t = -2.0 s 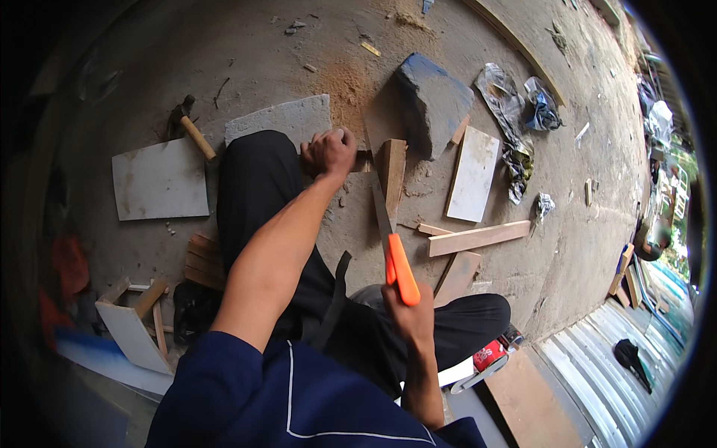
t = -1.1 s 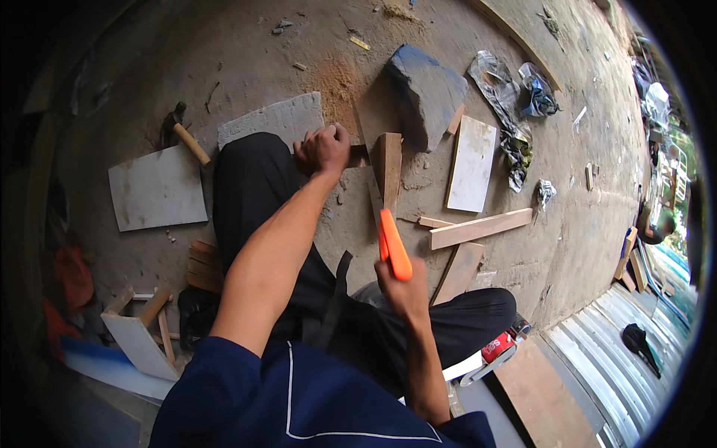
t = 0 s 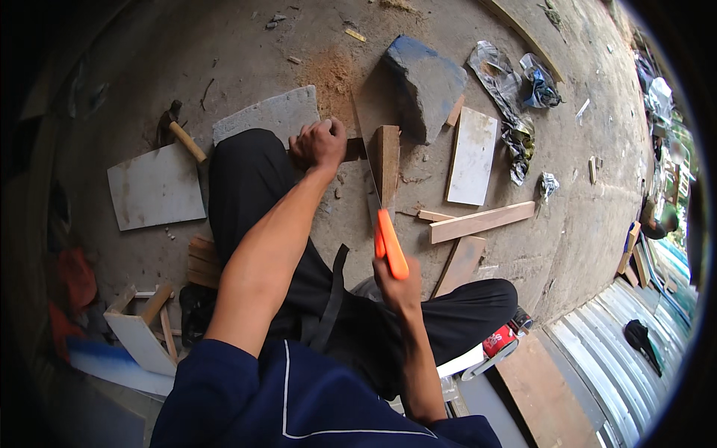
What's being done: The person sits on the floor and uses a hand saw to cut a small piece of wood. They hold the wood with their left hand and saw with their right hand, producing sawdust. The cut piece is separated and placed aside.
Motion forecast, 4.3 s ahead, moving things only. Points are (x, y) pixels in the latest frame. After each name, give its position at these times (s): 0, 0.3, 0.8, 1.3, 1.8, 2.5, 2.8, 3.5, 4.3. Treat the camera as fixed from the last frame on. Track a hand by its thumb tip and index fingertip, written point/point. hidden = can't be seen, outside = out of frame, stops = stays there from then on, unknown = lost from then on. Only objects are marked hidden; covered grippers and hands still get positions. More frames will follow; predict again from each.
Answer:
hand saw with orange handle: (380, 207) (391, 251) (394, 231) (372, 191) (407, 330) (458, 437) (445, 417) (467, 324) (476, 366)
small dark wood piece: (352, 149) (352, 150) (363, 168) (348, 151) (366, 224) (405, 320) (390, 284) (400, 208) (418, 237)
left hand: (334, 120)/(331, 132) (334, 127)/(333, 137) (347, 131)/(343, 142) (334, 121)/(331, 132) (356, 191)/(345, 200) (399, 302)/(381, 296) (377, 260)/(352, 258) (386, 168)/(367, 174) (409, 211)/(386, 217)
right hand: (373, 255)/(379, 262) (389, 292)/(392, 293) (390, 287)/(395, 295) (370, 246)/(374, 253) (402, 372)/(408, 375) outside (423, 446)/(426, 438) (446, 377)/(446, 375) (459, 400)/(460, 392)

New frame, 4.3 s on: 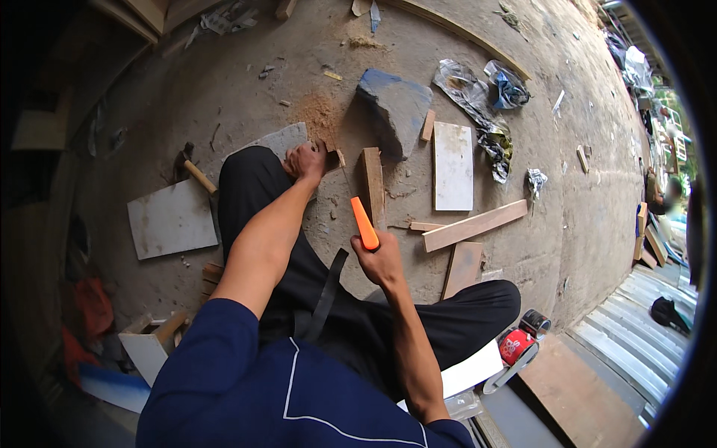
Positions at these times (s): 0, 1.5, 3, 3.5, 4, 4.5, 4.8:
hand saw with orange handle: (355, 200) (303, 120) (286, 127) (296, 106) (301, 101) (297, 71) (289, 100)
small dark wood piece: (333, 160) (294, 111) (289, 126) (294, 120) (290, 102) (293, 86) (287, 107)
left hand: (319, 140)/(312, 151) (282, 100)/(281, 106) (278, 110)/(277, 116) (293, 130)/(283, 110) (287, 111)/(280, 96) (290, 94)/(283, 80) (285, 120)/(277, 104)
right hand: (353, 237)/(360, 240) (298, 139)/(305, 146) (283, 152)/(290, 160) (295, 137)/(304, 146) (300, 122)/(306, 130) (296, 87)/(304, 94) (289, 122)/(297, 129)

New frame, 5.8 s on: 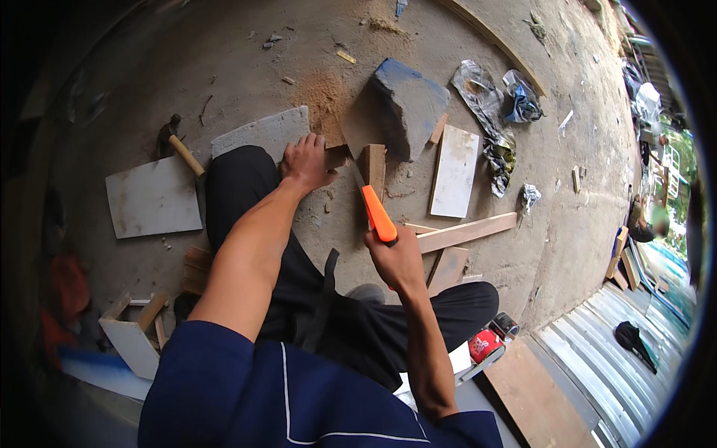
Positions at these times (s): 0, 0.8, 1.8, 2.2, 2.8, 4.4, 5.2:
hand saw with orange handle: (365, 187) (328, 209) (332, 189) (366, 251) (407, 223) (360, 185) (363, 210)
small dark wood piece: (335, 156) (300, 151) (317, 160) (330, 171) (367, 181) (334, 149) (335, 175)
left hand: (330, 176)/(318, 145) (297, 166)/(285, 139) (313, 177)/(304, 150) (327, 186)/(315, 156) (363, 197)/(355, 167) (330, 168)/(318, 138) (333, 191)/(321, 162)
right hand: (370, 247)/(379, 253) (326, 248)/(336, 255) (331, 237)/(338, 244) (366, 291)/(372, 294) (409, 265)/(412, 268) (362, 234)/(371, 239) (366, 252)/(374, 255)

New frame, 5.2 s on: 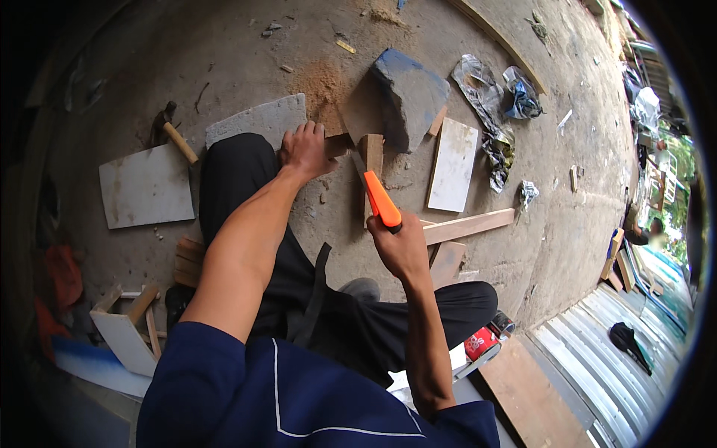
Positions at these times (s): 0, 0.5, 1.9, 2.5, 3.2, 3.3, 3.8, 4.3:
hand saw with orange handle: (367, 174) (357, 195) (507, 232) (476, 219) (374, 198) (373, 226) (357, 216) (350, 168)
small dark wood piece: (335, 144) (326, 150) (443, 165) (415, 169) (346, 162) (333, 161) (320, 152) (328, 146)
left hand: (332, 162)/(319, 130) (323, 165)/(314, 134) (440, 178)/(436, 153) (415, 185)/(407, 158) (341, 177)/(329, 148) (329, 177)/(317, 149) (317, 166)/(305, 140) (324, 160)/(312, 135)
right hand: (370, 222)/(379, 227) (358, 244)/(365, 252) (509, 266)/(508, 264) (475, 254)/(476, 259) (376, 240)/(384, 247) (376, 272)/(383, 277) (361, 263)/(370, 271) (352, 212)/(361, 223)

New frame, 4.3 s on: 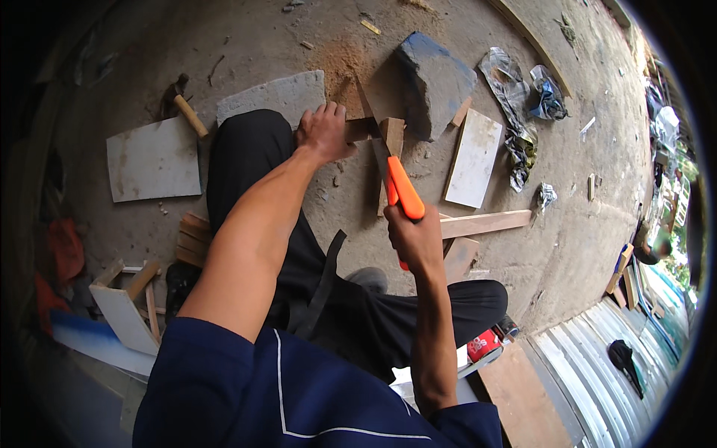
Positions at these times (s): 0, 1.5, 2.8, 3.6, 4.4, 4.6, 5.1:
hand saw with orange handle: (390, 160) (375, 201) (356, 181) (434, 231) (443, 270) (429, 211) (438, 266)
small dark wood piece: (357, 130) (342, 133) (337, 135) (393, 169) (389, 158) (389, 152) (388, 161)
left hand: (351, 146)/(339, 116) (335, 150)/(324, 120) (329, 152)/(319, 120) (388, 178)/(377, 146) (385, 176)/(375, 142) stops
right hand: (388, 215)/(397, 230) (374, 259)/(383, 270) (356, 241)/(364, 255) (429, 282)/(431, 285) (434, 321)/(436, 322) (426, 275)/(429, 279) (434, 317)/(436, 318)

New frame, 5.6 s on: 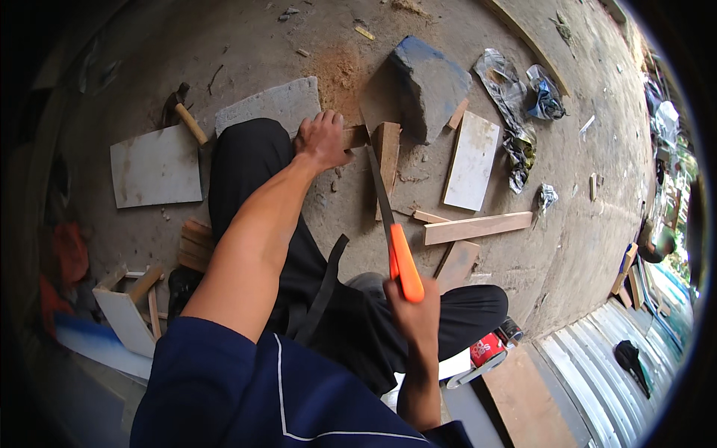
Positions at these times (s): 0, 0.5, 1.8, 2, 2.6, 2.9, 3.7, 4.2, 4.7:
hand saw with orange handle: (393, 223) (369, 183) (458, 252) (472, 224) (472, 243) (452, 262) (408, 245) (385, 222) (387, 272)
small dark wood piece: (354, 137) (343, 135) (397, 151) (418, 159) (416, 160) (396, 153) (370, 166) (355, 154) (347, 146)
left hand: (349, 154)/(338, 123) (335, 153)/(324, 122) (392, 173)/(383, 136) (412, 180)/(403, 143) (411, 179)/(405, 144) (390, 173)/(380, 138) (364, 185)/(354, 150) (346, 172)/(334, 137) (341, 166)/(330, 130)
right hand: (387, 280)/(390, 281) (365, 240)/(375, 252) (453, 310)/(454, 310) (464, 278)/(465, 280) (467, 290)/(469, 293) (446, 315)/(447, 314) (404, 306)/(409, 311) (381, 294)/(388, 302) (381, 325)/(387, 329)

